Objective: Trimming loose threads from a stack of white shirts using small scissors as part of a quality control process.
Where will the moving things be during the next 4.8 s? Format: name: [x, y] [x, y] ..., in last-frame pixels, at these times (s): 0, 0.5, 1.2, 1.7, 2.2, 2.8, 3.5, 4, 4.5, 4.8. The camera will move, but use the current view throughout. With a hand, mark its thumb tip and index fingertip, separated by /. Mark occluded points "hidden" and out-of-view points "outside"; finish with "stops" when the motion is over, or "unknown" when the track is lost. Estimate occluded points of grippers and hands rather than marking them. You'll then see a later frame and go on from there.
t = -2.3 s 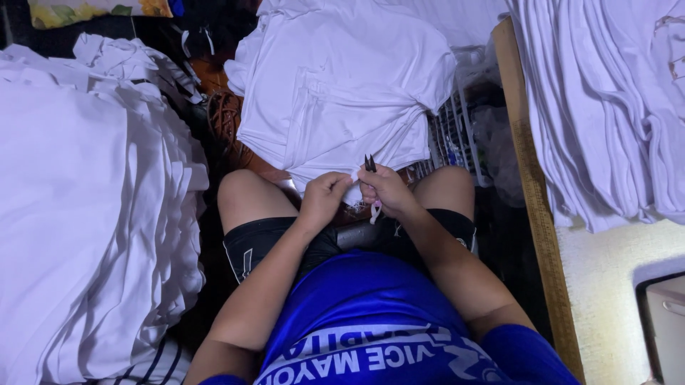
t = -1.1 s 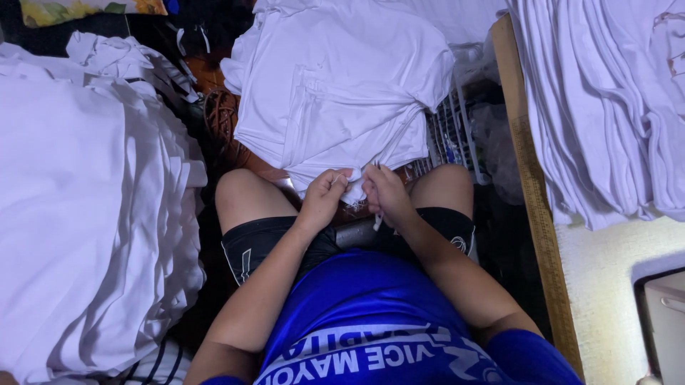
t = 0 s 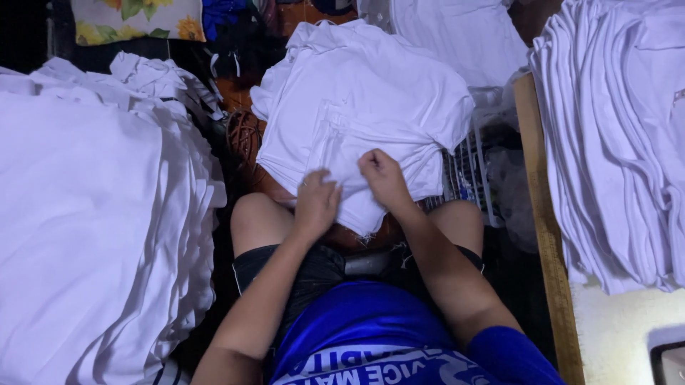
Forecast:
pink-handled thread snips: [377, 167] [405, 249] [368, 211] [382, 194] [377, 219] [381, 217] [383, 216] [379, 215] [377, 215] [382, 225]
white shirt: [353, 160] [358, 135] hidden hidden hidden hidden hidden hidden hidden hidden
white shirt: hidden [365, 199] [363, 178] stops
left hand: [341, 188]/[337, 187] [344, 131]/[341, 129] [330, 213]/[334, 212] [364, 208]/[363, 218] [365, 210]/[362, 220] [351, 199]/[353, 204] stops
right hand: [362, 164]/[362, 169] [394, 241]/[394, 250] [365, 214]/[369, 215] [372, 194]/[368, 196] [372, 217]/[371, 210] [376, 223]/[381, 208] [377, 220]/[383, 208] [371, 219]/[378, 208] [370, 219]/[376, 209] [371, 235]/[376, 217]

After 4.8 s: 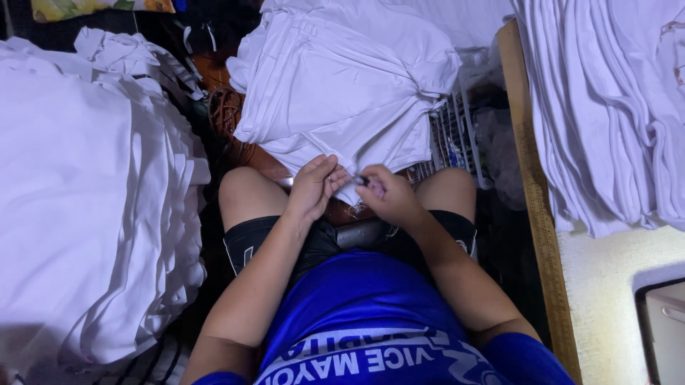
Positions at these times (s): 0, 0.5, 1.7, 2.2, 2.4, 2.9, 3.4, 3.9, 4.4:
pink-handled thread snips: [367, 183] [367, 167] [380, 173] [368, 189] [370, 190] [385, 167] [369, 177] [367, 177] [378, 170]
white shirt: [349, 137] [349, 134] [354, 135] [354, 136] [354, 136] [351, 140] [329, 97] hidden hidden
left hand: [337, 157]/[337, 162] [351, 174]/[352, 155] [349, 165]/[354, 165] [353, 169]/[359, 170] [353, 171]/[359, 174] [358, 203]/[348, 225] [296, 87]/[287, 91] [354, 198]/[355, 181] [340, 160]/[331, 171]
right hand: [357, 194]/[361, 176] [355, 168]/[354, 159] [368, 160]/[365, 167] [364, 173]/[355, 183] [367, 172]/[360, 184] [372, 159]/[373, 162] [355, 177]/[359, 175] [355, 176]/[361, 182] [362, 164]/[359, 161]

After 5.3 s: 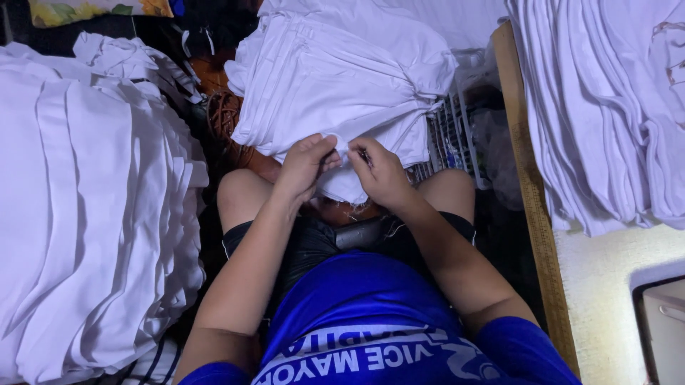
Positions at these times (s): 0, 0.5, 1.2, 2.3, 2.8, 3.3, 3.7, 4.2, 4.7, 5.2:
pink-handled thread snips: [366, 158] [369, 169] [364, 198] [374, 168] [377, 186] [365, 187] [384, 177] [368, 166] [375, 161] [376, 160]
white shirt: [348, 124] [349, 129] [350, 128] [349, 134] stops
left hand: [336, 139]/[334, 149] [334, 145]/[332, 157] [334, 146]/[336, 156] [344, 161]/[348, 165] [347, 161]/[351, 164] [348, 165]/[354, 166] [345, 163]/[349, 163] [348, 158]/[353, 158] [338, 180]/[332, 196] [355, 175]/[356, 170]
right hand: [351, 154]/[352, 148] [358, 174]/[367, 157] [359, 205]/[359, 188] [360, 158]/[358, 162] [371, 166]/[362, 177] [360, 169]/[354, 176] [369, 164]/[367, 175] [354, 167]/[357, 160] [361, 159]/[361, 157] [360, 162]/[363, 158]

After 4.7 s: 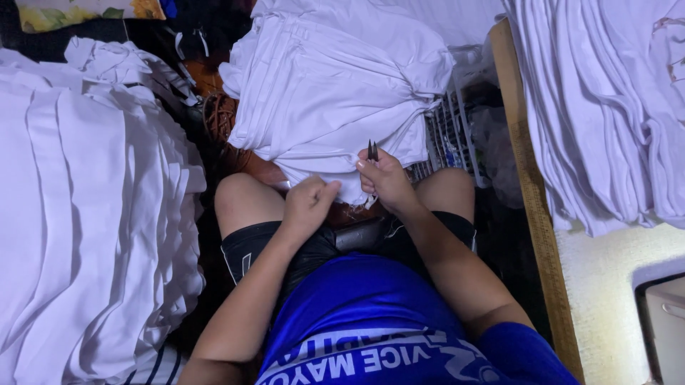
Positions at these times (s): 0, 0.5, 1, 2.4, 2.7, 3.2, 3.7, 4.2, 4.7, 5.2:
pink-handled thread snips: [372, 164] [373, 163] [364, 186] [370, 169] [367, 170] [363, 176] [366, 172] [363, 182] [366, 181] [367, 187]
white shirt: [345, 141] [347, 138] [325, 91] hidden hidden hidden hidden hidden hidden hidden
left hand: [335, 184]/[329, 201] [352, 178]/[354, 174] [284, 56]/[276, 44] [341, 168]/[337, 179] [342, 169]/[340, 178] [337, 168]/[337, 177] [338, 167]/[337, 177] [342, 171]/[341, 181] [335, 166]/[334, 174] [337, 167]/[337, 175]
right hand: [358, 162]/[358, 160] [357, 165]/[359, 160] [357, 186]/[366, 191] [358, 168]/[355, 163] [354, 170]/[352, 166] [355, 183]/[356, 168] [359, 176]/[359, 168] [353, 182]/[351, 189] [359, 187]/[366, 171] [359, 190]/[361, 178]

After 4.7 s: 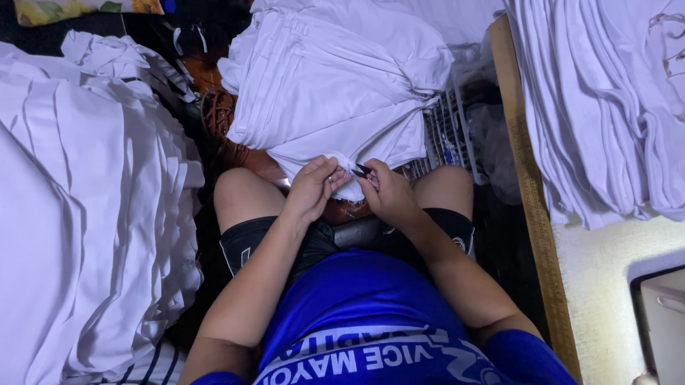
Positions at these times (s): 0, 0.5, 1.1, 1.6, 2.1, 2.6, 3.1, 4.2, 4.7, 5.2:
pink-handled thread snips: [367, 174] [368, 181] [366, 166] [372, 168] [372, 170] [363, 187] [370, 163] [361, 170] [376, 159] [365, 171]
left hand: [336, 160]/[335, 167] [338, 160]/[338, 168] [353, 169]/[355, 166] [343, 171]/[346, 163] [344, 164]/[349, 165] [345, 167]/[349, 169] [347, 168]/[352, 170] [331, 173]/[333, 169] [340, 168]/[341, 178] [340, 167]/[339, 179]
right hand: [360, 181]/[367, 164] [359, 183]/[361, 171] [353, 166]/[354, 157] [359, 158]/[359, 162] [359, 160]/[358, 166] [358, 173]/[350, 182] [356, 166]/[361, 156] [351, 170]/[355, 176] [364, 161]/[360, 159] [356, 171]/[354, 176]

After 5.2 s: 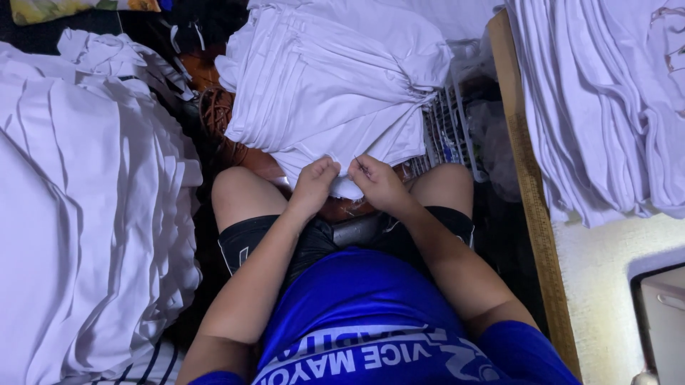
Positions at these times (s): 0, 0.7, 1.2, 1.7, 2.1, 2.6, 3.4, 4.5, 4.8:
pink-handled thread snips: [363, 170] [358, 171] [362, 169] [356, 170] [360, 195] [360, 165] [368, 168] [362, 185] [361, 185]
left hand: [337, 166]/[337, 178] [333, 159]/[337, 165] [334, 159]/[336, 163] [336, 160]/[338, 163] [332, 157]/[335, 160] [344, 166]/[348, 156] [336, 165]/[342, 159] [344, 166]/[348, 168] [343, 167]/[348, 170]
right hand: [353, 169]/[351, 175] [349, 175]/[352, 164] [354, 171]/[357, 163] [349, 174]/[353, 163] [356, 205]/[356, 190] [349, 165]/[348, 159] [355, 157]/[353, 161] [357, 170]/[352, 181] [355, 171]/[351, 180]

